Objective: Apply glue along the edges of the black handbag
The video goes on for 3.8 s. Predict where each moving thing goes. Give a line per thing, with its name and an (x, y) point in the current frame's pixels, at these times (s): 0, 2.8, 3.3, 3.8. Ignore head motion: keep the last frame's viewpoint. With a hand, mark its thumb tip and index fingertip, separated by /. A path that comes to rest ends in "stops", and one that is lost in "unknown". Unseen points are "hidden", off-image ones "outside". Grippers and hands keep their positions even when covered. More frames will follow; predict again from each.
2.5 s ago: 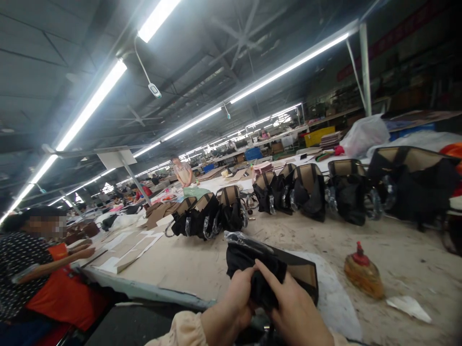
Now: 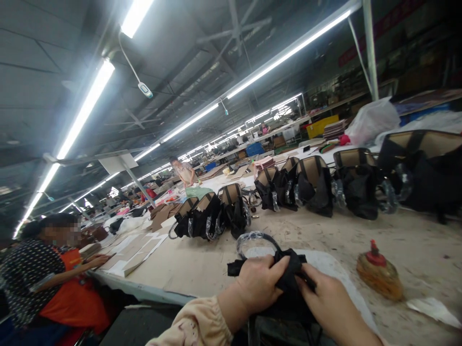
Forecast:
black handbag with tan sides: (278, 293) (251, 300) (240, 313) (266, 304)
amber glue bottle with red nozzle: (379, 274) hidden hidden (361, 261)
left hand: (283, 286)/(289, 256) (227, 269)/(237, 261) (219, 281)/(232, 267) (243, 277)/(256, 269)

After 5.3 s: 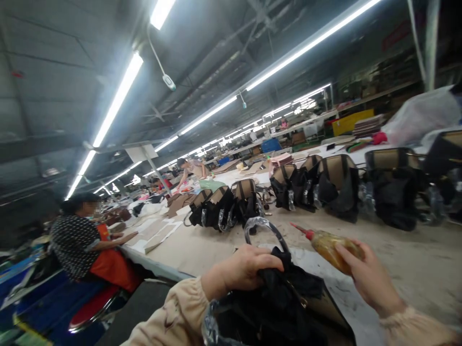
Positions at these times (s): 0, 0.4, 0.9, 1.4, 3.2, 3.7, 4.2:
black handbag with tan sides: (283, 308) (281, 281) (282, 291) (281, 307) (291, 304) (295, 305) hidden
amber glue bottle with red nozzle: hidden hidden hidden (412, 292) (411, 334) (415, 338) (416, 344)
left hand: (271, 278)/(281, 273) (271, 269)/(279, 264) (267, 267)/(278, 263) (262, 262)/(264, 254) (273, 245)/(273, 237) (277, 249)/(276, 239) unknown

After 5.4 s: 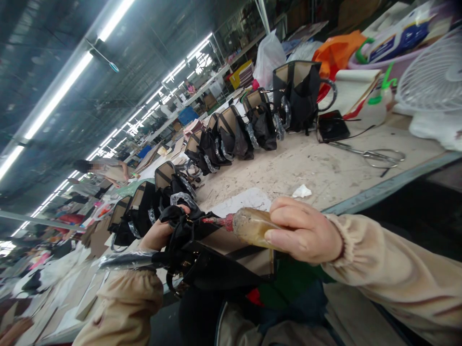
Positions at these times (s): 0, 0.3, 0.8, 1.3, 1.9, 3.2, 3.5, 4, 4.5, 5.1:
black handbag with tan sides: (217, 254) (217, 253) (217, 252) (216, 252) (214, 247) stops
amber glue bottle with red nozzle: (254, 227) (255, 223) (256, 221) (257, 222) (257, 214) (260, 213) (260, 209) (258, 208) (261, 207) (263, 211)
right hand: (275, 240)/(266, 244) (281, 236)/(267, 238) (280, 234)/(268, 234) (283, 234)/(269, 235) (280, 221)/(265, 219) (265, 217)/(259, 210) (265, 213)/(261, 205) (265, 214)/(260, 207) (267, 213)/(263, 206) (268, 215)/(263, 212)

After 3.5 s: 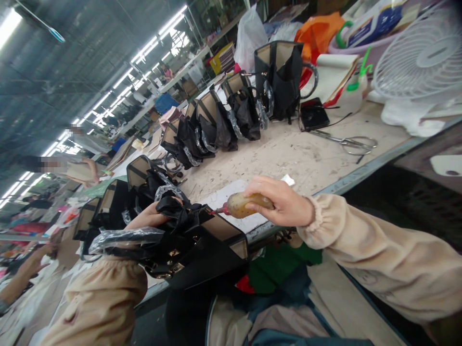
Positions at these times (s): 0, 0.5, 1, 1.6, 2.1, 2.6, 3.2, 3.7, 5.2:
right hand: (249, 209)/(245, 201) (249, 210)/(244, 203) (251, 208)/(246, 202) (253, 211)/(247, 208) (251, 205)/(248, 198) (250, 207)/(247, 200) (249, 205)/(248, 199) (250, 210)/(249, 207) (249, 198)/(248, 190)

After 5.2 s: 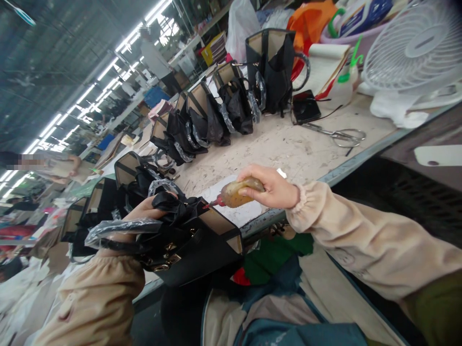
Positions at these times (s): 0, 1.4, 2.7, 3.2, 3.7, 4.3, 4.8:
amber glue bottle with red nozzle: (238, 193) (239, 199) (248, 204) (247, 205) (251, 209) (251, 208) (249, 203)
right hand: (239, 192)/(239, 185) (240, 198)/(239, 191) (247, 203)/(246, 198) (247, 204)/(246, 198) (249, 209)/(248, 203) (249, 209)/(248, 203) (249, 202)/(247, 196)

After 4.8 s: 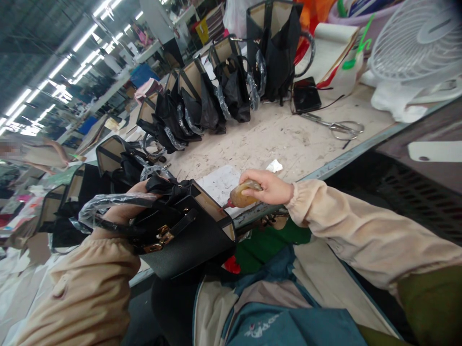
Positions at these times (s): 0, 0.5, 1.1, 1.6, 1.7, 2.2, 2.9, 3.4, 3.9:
amber glue bottle with red nozzle: (243, 194) (246, 197) (247, 201) (244, 204) (244, 205) (247, 209) (242, 204) (244, 207) (244, 208)
right hand: (244, 193)/(242, 186) (245, 196)/(243, 190) (245, 201)/(243, 196) (244, 205)/(241, 200) (243, 206)/(240, 202) (245, 210)/(242, 205) (245, 206)/(240, 205) (245, 210)/(240, 208) (245, 210)/(241, 207)

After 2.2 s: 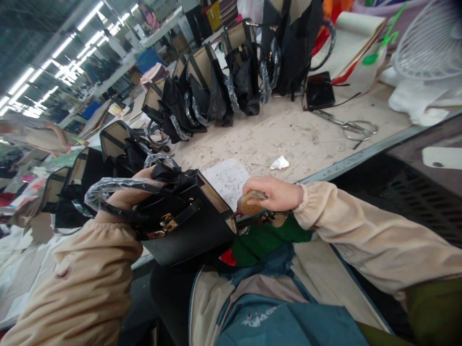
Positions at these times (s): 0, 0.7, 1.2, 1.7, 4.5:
black handbag with tan sides: (187, 218) (187, 218) (187, 218) (187, 218) (180, 201)
amber glue bottle with red nozzle: (250, 203) (246, 198) (248, 201) (248, 202) (279, 144)
left hand: (171, 182)/(174, 175) (171, 183)/(172, 178) (171, 182)/(173, 177) (170, 182)/(173, 176) (164, 215)/(167, 204)
right hand: (248, 204)/(246, 199) (249, 200)/(244, 199) (249, 204)/(244, 202) (249, 204)/(245, 201) (290, 136)/(286, 133)

